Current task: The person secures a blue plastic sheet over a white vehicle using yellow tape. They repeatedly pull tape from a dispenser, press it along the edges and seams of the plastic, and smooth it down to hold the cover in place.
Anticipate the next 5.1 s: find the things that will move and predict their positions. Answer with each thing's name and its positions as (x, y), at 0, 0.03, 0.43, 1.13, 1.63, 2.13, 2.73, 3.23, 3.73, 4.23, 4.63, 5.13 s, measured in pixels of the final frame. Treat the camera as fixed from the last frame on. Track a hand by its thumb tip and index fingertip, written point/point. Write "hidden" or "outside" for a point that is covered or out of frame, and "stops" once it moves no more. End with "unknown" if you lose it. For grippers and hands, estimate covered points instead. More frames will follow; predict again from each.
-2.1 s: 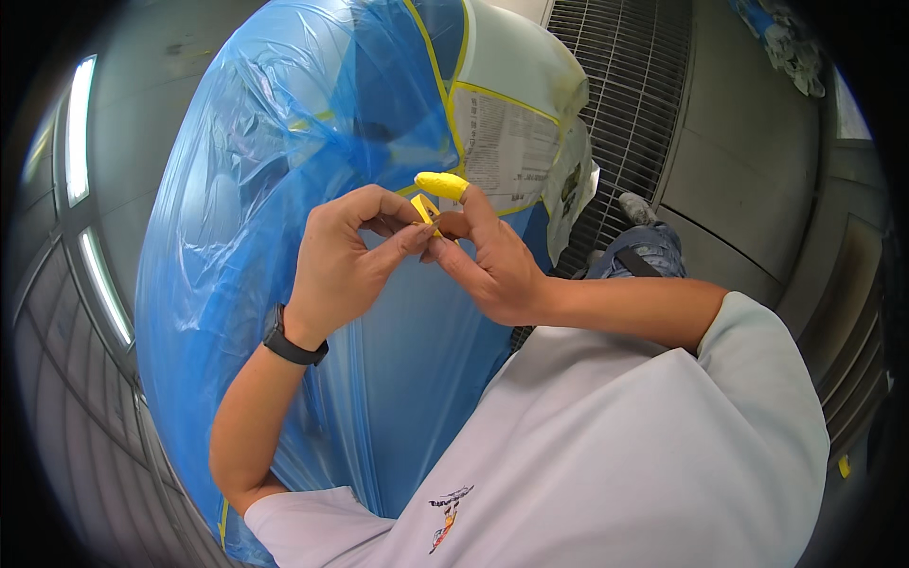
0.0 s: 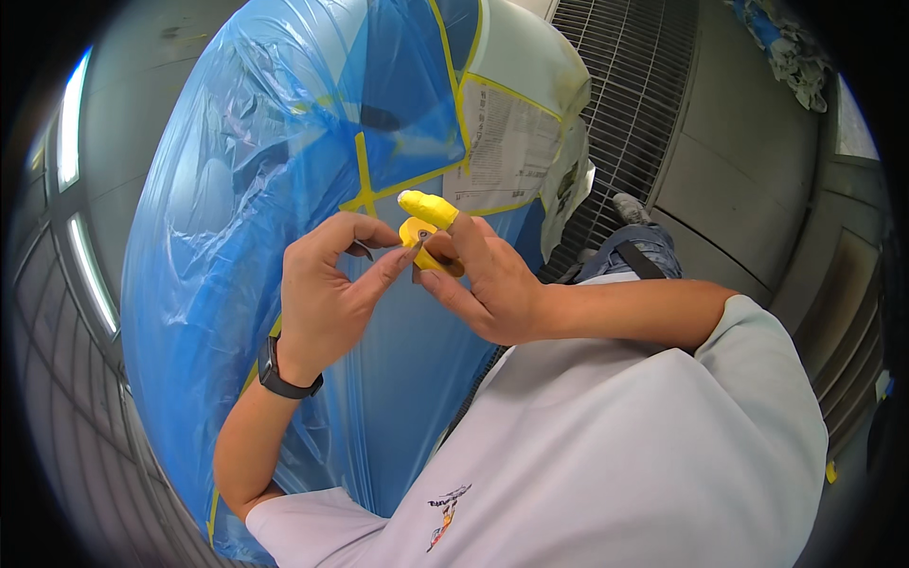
yellow masking tape roll: (422, 243) (422, 242) (406, 222) (396, 233) (441, 336) (477, 378) (515, 380) (594, 346) (591, 241) (450, 77) stops
left hand: (402, 252)/(394, 234) (401, 249)/(392, 237) (323, 127)/(312, 126) (397, 202)/(360, 103) (347, 132)/(307, 59) (465, 220)/(479, 150) (522, 299)/(516, 263) (570, 348)/(568, 337) (583, 258)/(574, 254) (446, 204)/(447, 201) (434, 211)/(433, 214) (431, 184)/(431, 224)
right hand: (429, 281)/(422, 206) (429, 281)/(419, 209) (405, 222)/(408, 247) (397, 241)/(417, 260) (450, 343)/(473, 340) (486, 388)/(500, 378) (521, 387)/(504, 372) (593, 360)/(591, 345) (600, 264)/(584, 250) (491, 80)/(479, 89) (482, 85)/(469, 99) (480, 84)/(469, 98)

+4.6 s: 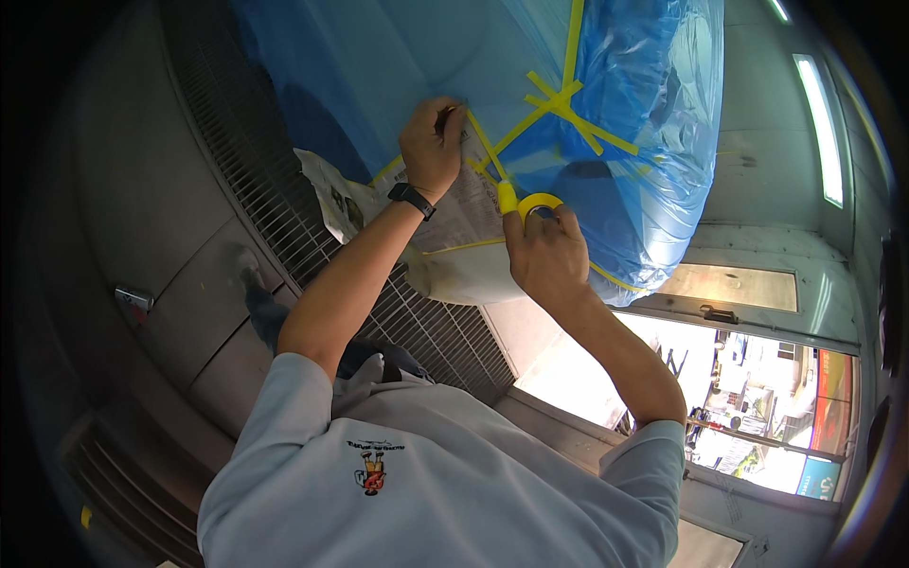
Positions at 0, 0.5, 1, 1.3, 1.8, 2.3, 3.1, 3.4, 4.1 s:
yellow masking tape roll: (540, 214) (541, 216) (527, 218) (507, 217) (539, 240) (540, 248) (473, 317) (503, 248) (539, 88)
left hand: (461, 108)/(459, 105) (481, 126)/(451, 95) (506, 177)/(462, 94) (512, 178)/(461, 93) (515, 187)/(468, 112) (531, 217)/(476, 113) (473, 119)/(431, 61) (475, 231)/(485, 213) (456, 122)/(453, 127)
right hand: (519, 235)/(516, 216) (521, 234)/(518, 217) (502, 237)/(508, 230) (486, 240)/(481, 223) (531, 247)/(536, 261) (512, 257)/(518, 266) (475, 336)/(483, 310) (497, 269)/(509, 239) (525, 127)/(523, 106)

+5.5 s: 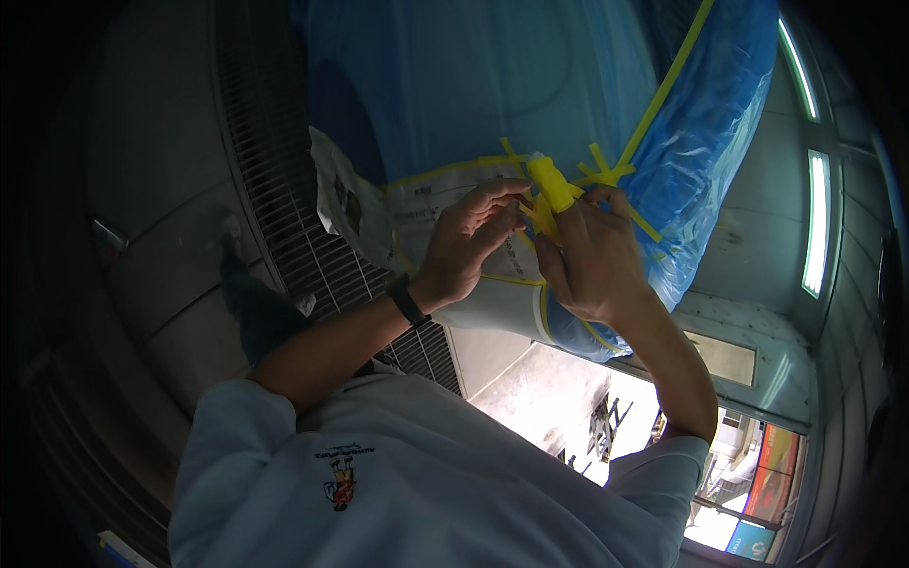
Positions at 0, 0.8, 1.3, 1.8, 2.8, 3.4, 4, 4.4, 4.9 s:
yellow masking tape roll: (548, 220) (669, 176) (698, 181) (721, 196) (598, 383) (533, 385) (488, 387) (425, 410) (436, 450)
left hand: (520, 219)/(525, 197) (486, 129)/(473, 129) (567, 144)/(490, 109) (637, 235)/(650, 166) (622, 206)/(689, 173) (451, 198)/(479, 156) (452, 251)/(496, 228) (356, 323)/(382, 312) (409, 378)/(410, 371)
right hand: (540, 240)/(540, 219) (632, 184)/(635, 173) (667, 192)/(674, 184) (704, 195)/(708, 194) (601, 375)/(600, 373) (538, 378)/(528, 389) (496, 394)/(502, 387) (424, 414)/(429, 403) (438, 445)/(432, 442)

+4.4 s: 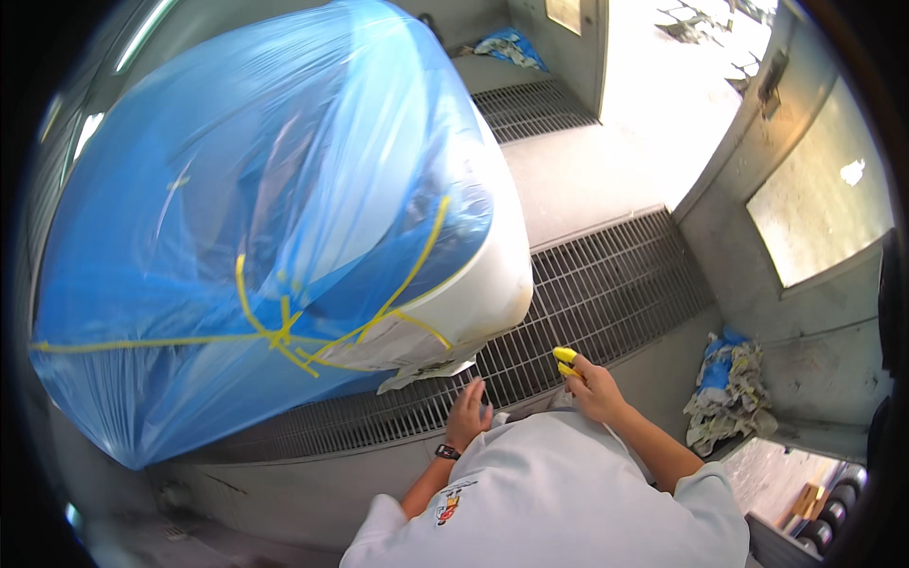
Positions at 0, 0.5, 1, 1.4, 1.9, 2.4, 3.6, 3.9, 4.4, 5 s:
yellow masking tape roll: (567, 371) (660, 321) (652, 182) (640, 128) (579, 85) (518, 45) (327, 75) (300, 81) (273, 62) (242, 61)
left hand: (492, 404)/(486, 381) (590, 325)/(587, 318) (609, 192)/(607, 191) (531, 165)/(527, 171) (503, 99)/(501, 103) (456, 72)/(457, 80) (370, 76)/(374, 79) (352, 77)/(355, 81) (326, 27)/(322, 19) (337, 12)/(332, 11)
right hand: (568, 374)/(564, 362) (652, 320)/(650, 324) (663, 322)/(663, 329) (636, 125)/(638, 130) (573, 83)/(577, 88) (512, 46)/(514, 47) (328, 75)/(328, 77) (299, 82)/(302, 84) (282, 60)/(279, 61) (251, 60)/(250, 57)

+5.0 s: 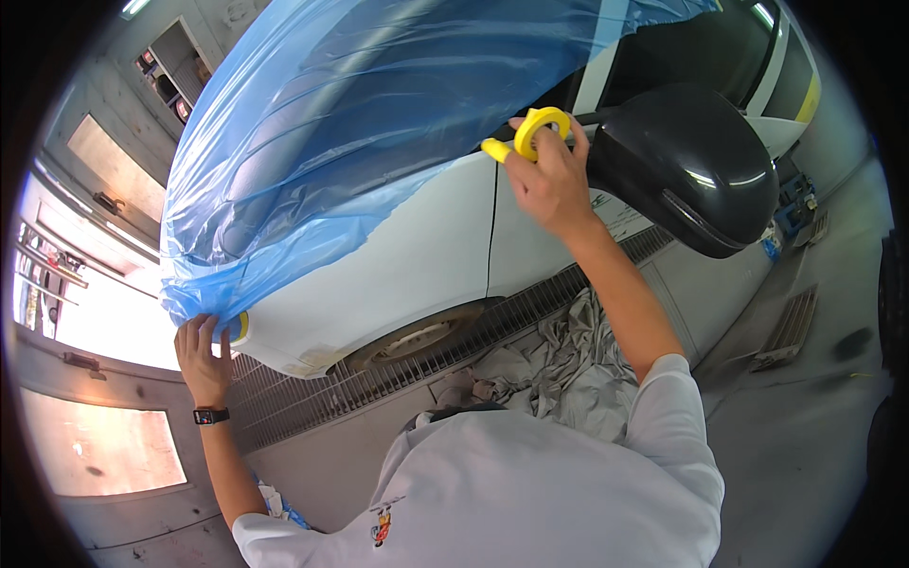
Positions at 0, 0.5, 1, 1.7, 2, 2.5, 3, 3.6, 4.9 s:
yellow masking tape roll: (543, 133) (524, 99) (492, 123) (476, 107) (458, 107) (516, 160) (475, 185) (494, 170) (502, 151)
left hand: (220, 329)/(213, 315) (231, 324)/(230, 315) (238, 330)/(224, 320) (187, 297)/(182, 288) (172, 290)/(166, 279) (191, 292)/(182, 270) (202, 297)/(202, 282) (183, 267)/(187, 259) (202, 271)/(210, 253)
right hand: (512, 160)/(502, 147) (502, 130)/(499, 124) (440, 184)/(458, 159) (436, 168)/(439, 135) (424, 155)/(425, 140) (525, 141)/(530, 130) (474, 133)/(471, 133) (479, 126)/(487, 114) (504, 110)/(531, 110)

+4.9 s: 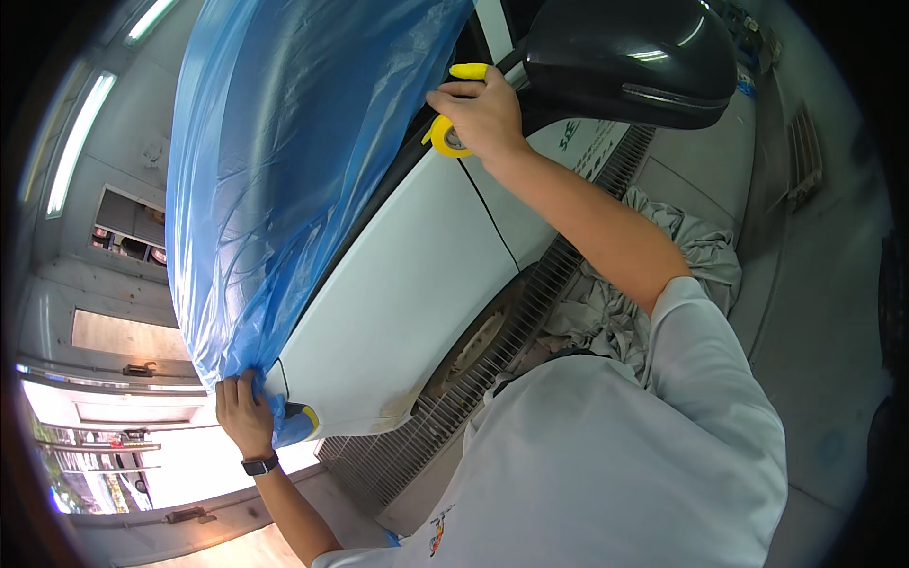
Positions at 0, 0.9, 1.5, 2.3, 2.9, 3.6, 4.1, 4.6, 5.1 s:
yellow masking tape roll: (452, 136) (419, 249) (388, 216) (465, 165) (481, 139) (489, 161) (496, 155) (485, 137) (494, 148)
left hand: (249, 391)/(247, 373) (236, 403)/(231, 400) (232, 412)/(228, 409) (240, 397)/(237, 389) (244, 394)/(244, 393) (260, 390)/(254, 368) (265, 381)/(256, 359) (255, 374)/(251, 358) (273, 379)/(271, 358)
right hand: (429, 99)/(454, 83) (383, 205)/(393, 193) (369, 162)/(381, 151) (417, 136)/(419, 122) (441, 110)/(436, 93) (451, 132)/(457, 112) (460, 124)/(455, 94) (449, 108)/(447, 84) (455, 122)/(470, 104)

